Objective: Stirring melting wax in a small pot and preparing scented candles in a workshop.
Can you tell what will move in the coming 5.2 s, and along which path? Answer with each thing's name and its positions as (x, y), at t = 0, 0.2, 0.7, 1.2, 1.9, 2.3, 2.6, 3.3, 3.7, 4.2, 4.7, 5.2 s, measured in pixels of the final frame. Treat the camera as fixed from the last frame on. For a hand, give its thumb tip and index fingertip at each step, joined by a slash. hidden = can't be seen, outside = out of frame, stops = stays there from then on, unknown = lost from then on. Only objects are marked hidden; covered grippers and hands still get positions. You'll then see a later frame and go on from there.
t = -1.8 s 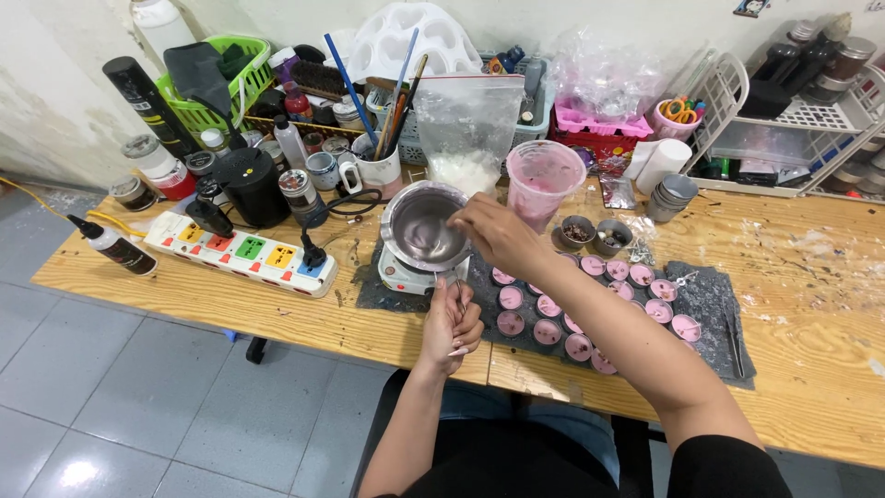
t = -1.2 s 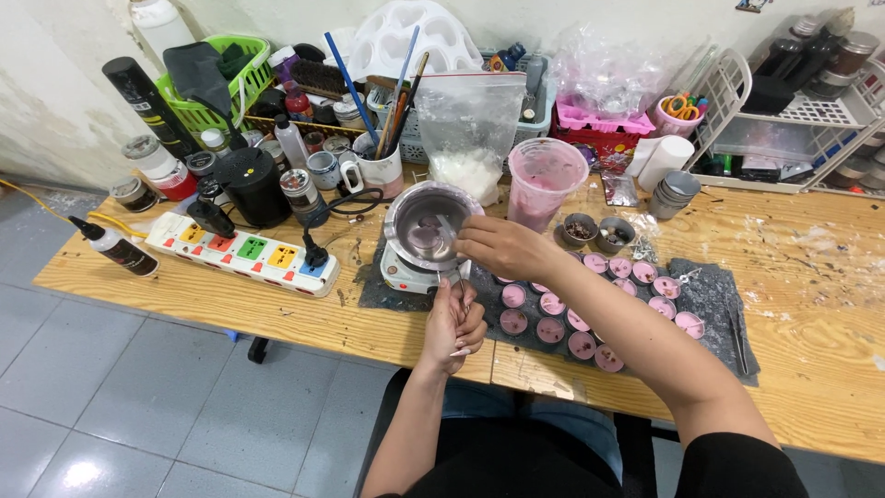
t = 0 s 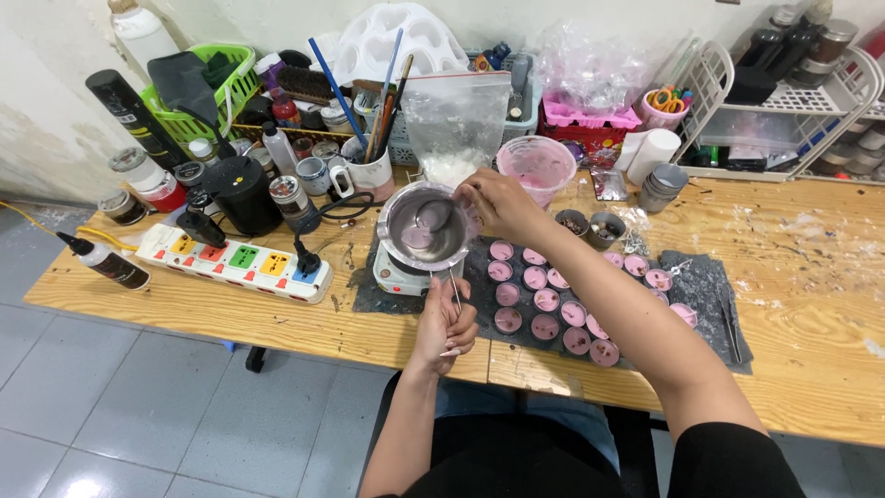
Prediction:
small steel melting pot with handle: (425, 227) (423, 226) (422, 226) (429, 227) (426, 232) (428, 232) (423, 233) (432, 231) (442, 230) (432, 230) (428, 231) (433, 238)
metal spoon: (451, 203) (452, 204) (439, 245) (443, 237) (445, 231) (462, 221) (462, 223) (457, 230) (460, 222) (458, 223) stops
left hand: (431, 277)/(467, 295) (430, 276)/(465, 293) (428, 276)/(463, 289) (430, 279)/(463, 296) (430, 284)/(463, 303) (432, 284)/(468, 303) (430, 284)/(467, 304) (432, 284)/(466, 310) (440, 286)/(472, 307) (397, 283)/(401, 269) (383, 249)/(376, 271) (388, 244)/(379, 255)
right hand: (463, 190)/(458, 197) (466, 187)/(461, 196) (460, 258)/(444, 247) (463, 252)/(444, 238) (457, 237)/(454, 228) (479, 216)/(471, 217) (478, 207)/(471, 217) (470, 228)/(468, 225) (470, 221)/(471, 217) (462, 231)/(464, 223) (457, 232)/(454, 224) (459, 225)/(459, 220)

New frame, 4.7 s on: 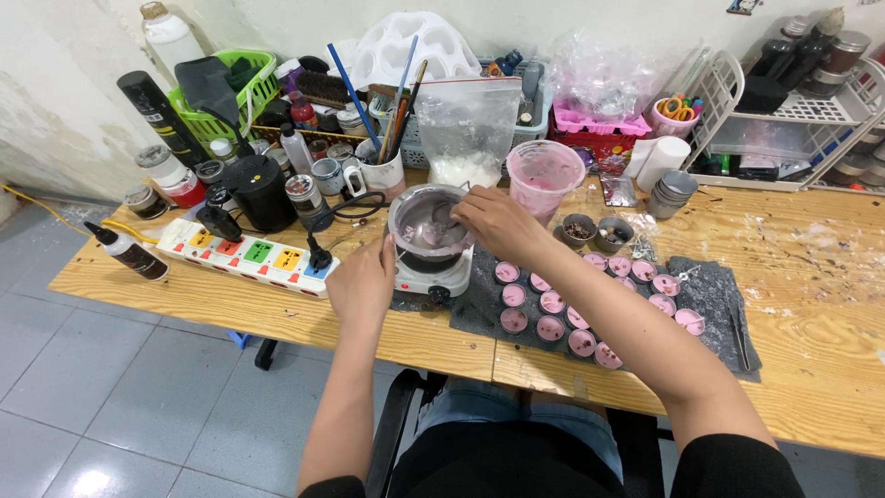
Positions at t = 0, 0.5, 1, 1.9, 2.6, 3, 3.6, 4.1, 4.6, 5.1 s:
metal spoon: (452, 217) (456, 218) (460, 209) (462, 219) (457, 229) (454, 236) (457, 219) (463, 217) (452, 230) (463, 222)
left hand: (390, 238)/(383, 260) (394, 234)/(385, 245) (389, 234)/(383, 242) (393, 234)/(385, 241) (393, 232)/(385, 241) (394, 232)/(386, 242) (398, 234)/(391, 243) stops
right hand: (461, 223)/(458, 216) (463, 216)/(463, 213) (467, 214)/(467, 209) (472, 231)/(471, 222) (467, 237)/(464, 230) (464, 252)/(462, 242) (470, 228)/(464, 219) (470, 225)/(472, 219) (456, 232)/(454, 225) (473, 230)/(471, 224)

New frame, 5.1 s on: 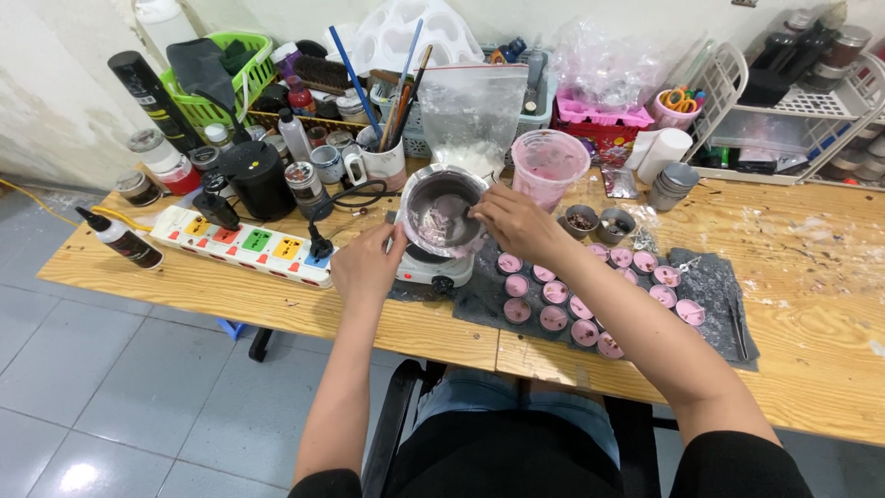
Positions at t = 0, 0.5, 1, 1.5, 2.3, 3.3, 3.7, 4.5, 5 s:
metal spoon: (467, 212) (470, 207) (457, 231) (469, 210) (471, 208) (473, 208) (471, 208) (461, 230) (463, 222)
right hand: (478, 220)/(476, 213) (479, 217)/(476, 206) (479, 251)/(464, 237) (479, 224)/(476, 212) (485, 207)/(481, 206) (484, 198)/(481, 204) (483, 189)/(479, 199) (478, 246)/(464, 235) (472, 225)/(469, 221)

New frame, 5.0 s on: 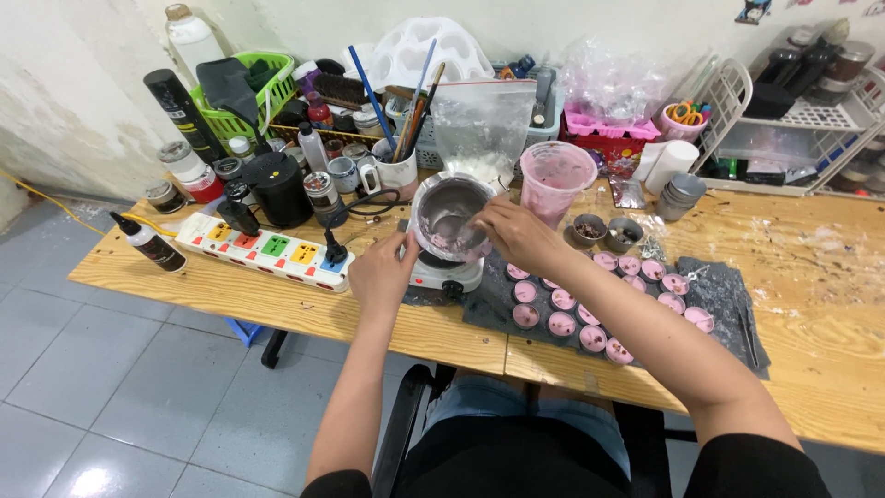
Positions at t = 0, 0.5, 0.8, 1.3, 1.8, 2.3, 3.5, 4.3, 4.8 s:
metal spoon: (470, 224) (467, 232) (474, 230) (480, 222) (476, 229) (470, 228) (468, 205) (450, 222) (455, 211)
left hand: (413, 233)/(406, 247) (412, 233)/(405, 247) (413, 233)/(406, 246) (413, 232)/(405, 244) (413, 233)/(406, 246) (409, 235)/(403, 248) (420, 250)/(408, 233) (414, 247)/(412, 224) (415, 248)/(414, 225)
right hand: (479, 227)/(476, 223) (480, 246)/(473, 234) (488, 246)/(477, 233) (494, 230)/(487, 221) (487, 236)/(483, 228) (486, 235)/(476, 225) (466, 198)/(474, 197) (462, 225)/(455, 218) (459, 214)/(455, 203)

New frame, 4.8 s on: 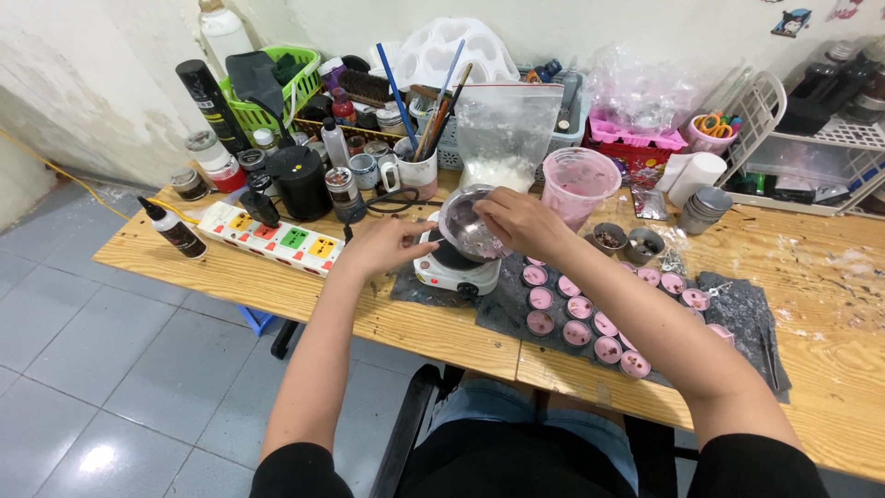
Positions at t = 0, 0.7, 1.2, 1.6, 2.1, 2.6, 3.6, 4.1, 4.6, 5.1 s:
small steel melting pot with handle: (477, 223) (476, 219) (481, 222) (480, 223) (473, 217) (477, 213) (479, 209) (481, 206) (479, 207) (460, 214)
metal spoon: (477, 216) (488, 216) (493, 229) (511, 199) (492, 207) (503, 213) (547, 196) (533, 207) (554, 177) (543, 200)
left hand: (435, 251)/(435, 227) (435, 248)/(436, 225) (438, 249)/(438, 225) (463, 289)/(470, 273) (478, 251)/(500, 278) (483, 250)/(508, 278) (465, 245)/(484, 263) (467, 239)/(484, 259) (461, 242)/(479, 261) (444, 249)/(465, 266)
right hand: (482, 219)/(478, 208) (493, 216)/(491, 206) (509, 235)/(500, 228) (525, 209)/(516, 200) (527, 217)/(493, 207) (519, 211)/(506, 204) (568, 204)/(565, 197) (559, 224)/(555, 216) (582, 177)/(575, 177) (568, 215)/(562, 208)

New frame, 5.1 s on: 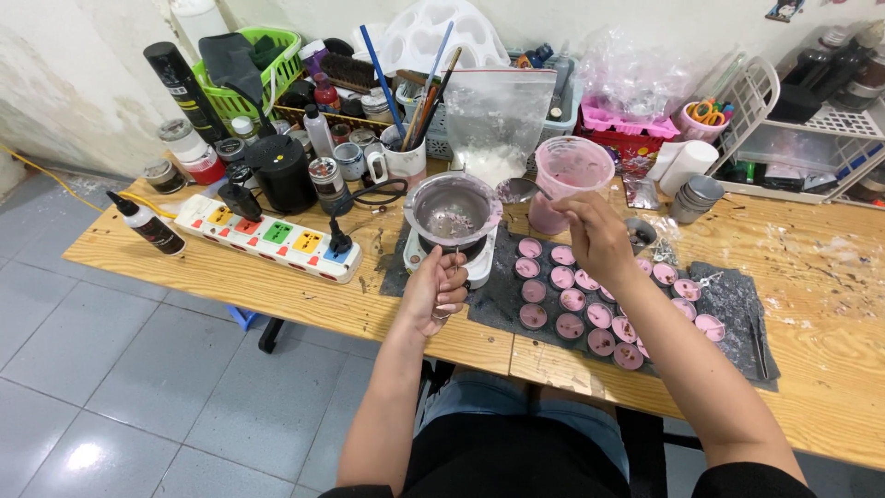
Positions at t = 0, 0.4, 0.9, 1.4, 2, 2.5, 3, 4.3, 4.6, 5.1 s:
small steel melting pot with handle: (454, 209) (468, 207) (467, 207) (472, 209) (472, 212) stops
metal spoon: (539, 194) (518, 203) (534, 223) hidden hidden (522, 206) stops
left hand: (438, 245)/(460, 263) (439, 244)/(450, 256) (414, 226)/(419, 229) (420, 225)/(422, 225) (422, 229)/(420, 234) (423, 233)/(420, 235) (426, 235)/(422, 238) (423, 234)/(425, 235) (423, 234)/(427, 235) (425, 239)/(426, 245)
right hand: (566, 210)/(560, 203) (551, 189)/(539, 187) (519, 222)/(532, 218) (502, 250)/(496, 240) (500, 233)/(491, 212) (494, 253)/(488, 240) (493, 246)/(489, 238) (513, 251)/(505, 241) (521, 256)/(502, 237) (518, 238)/(507, 239)

